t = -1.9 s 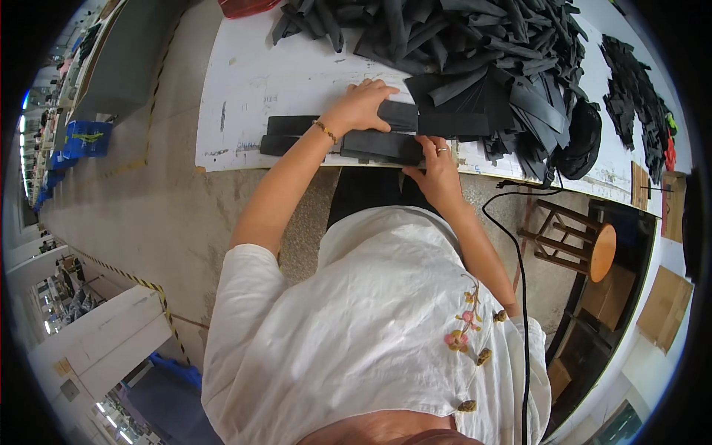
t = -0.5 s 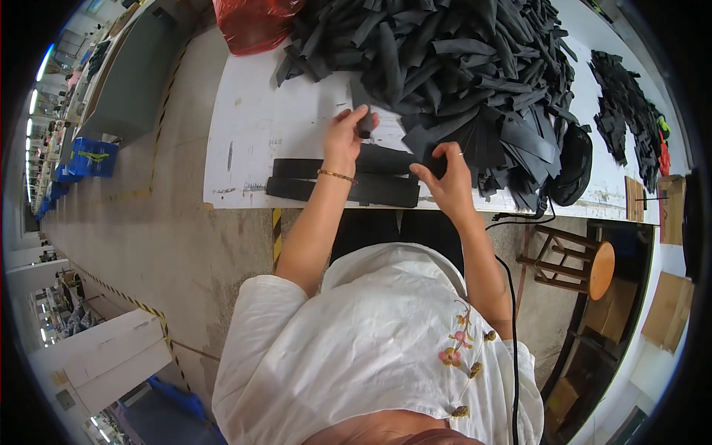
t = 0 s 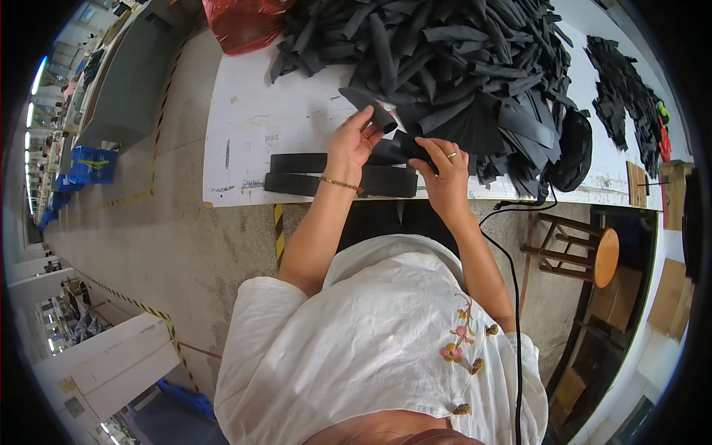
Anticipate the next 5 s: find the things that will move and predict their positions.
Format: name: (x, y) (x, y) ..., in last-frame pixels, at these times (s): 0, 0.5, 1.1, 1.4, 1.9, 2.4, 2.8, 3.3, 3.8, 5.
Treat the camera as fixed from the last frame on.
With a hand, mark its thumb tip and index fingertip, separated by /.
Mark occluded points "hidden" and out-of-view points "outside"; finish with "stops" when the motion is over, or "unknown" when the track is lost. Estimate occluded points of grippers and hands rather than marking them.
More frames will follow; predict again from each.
dark grey fabric sleeve: (369, 109) (376, 117) (356, 116) (346, 121) (355, 130) (357, 131) (356, 132) (358, 129) (359, 124) (434, 188)
flat black rectangular insert: (416, 150) (416, 136) (408, 156) (412, 161) hidden hidden hidden hidden hidden hidden
left hand: (368, 107)/(376, 106) (379, 119)/(378, 116) (392, 118)/(407, 115) (371, 110)/(390, 109) (361, 106)/(377, 99) (375, 117)/(392, 112) (377, 119)/(393, 113) (376, 116)/(393, 109) (357, 105)/(376, 95) (443, 110)/(442, 102)
right hand: (414, 162)/(420, 139) (424, 146)/(424, 133) (407, 165)/(414, 143) (406, 169)/(412, 153) (409, 160)/(414, 156) (402, 161)/(409, 158) (401, 163)/(407, 158) (399, 161)/(405, 155) (407, 131)/(407, 132) (431, 178)/(437, 154)

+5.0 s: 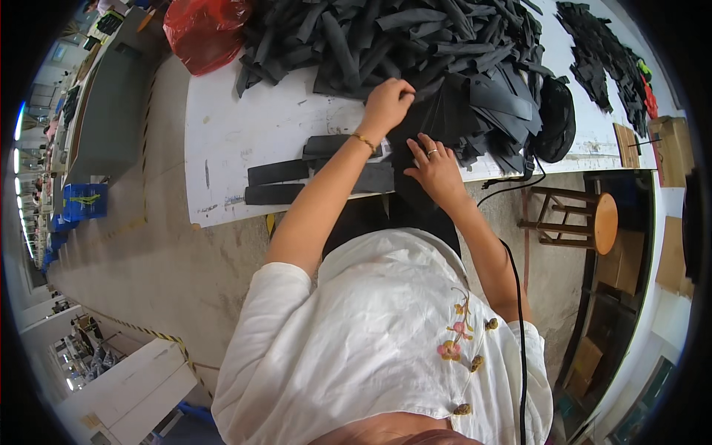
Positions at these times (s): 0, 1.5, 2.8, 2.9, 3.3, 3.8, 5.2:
dark grey fabric sleeve: (412, 178) (363, 189) stops
dark grey fabric sleeve: (425, 91) (341, 113) (323, 112) (304, 118) (311, 120) (314, 127) (321, 125)
flat black rectangular insert: hidden (401, 135) (382, 121) (369, 128) (373, 142) (380, 146) hidden
left hand: (414, 96)/(411, 89) (333, 107)/(343, 104) (345, 108)/(348, 103) (351, 106)/(355, 99) (354, 110)/(369, 107) (347, 113)/(365, 108) (339, 106)/(356, 99)
right hand: (410, 168)/(413, 143) (394, 152)/(413, 143) (385, 136)/(382, 108) (370, 143)/(368, 110) (369, 149)/(371, 133) (374, 151)/(379, 144) (368, 146)/(375, 140)

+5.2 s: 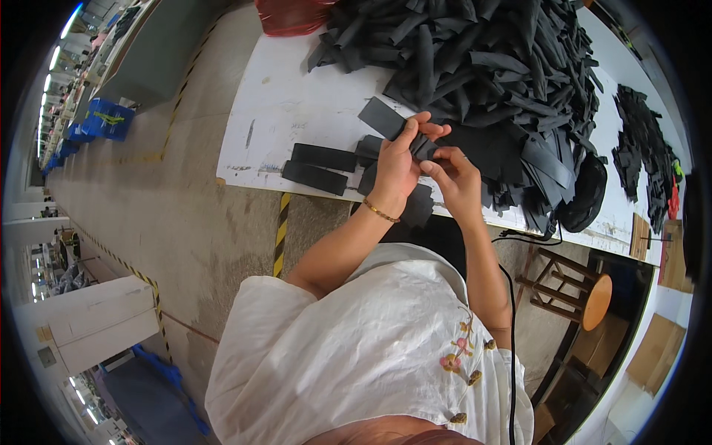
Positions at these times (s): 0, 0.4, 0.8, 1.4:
dark grey fabric sleeve: (398, 130) (401, 126) (414, 146) (429, 138)
left hand: (412, 118)/(427, 117) (410, 112)/(431, 107) (376, 108)/(387, 108) (413, 131)/(416, 135)
right hand: (423, 164)/(431, 160) (440, 145)/(435, 152) (444, 162)/(453, 163) (451, 156)/(452, 147)

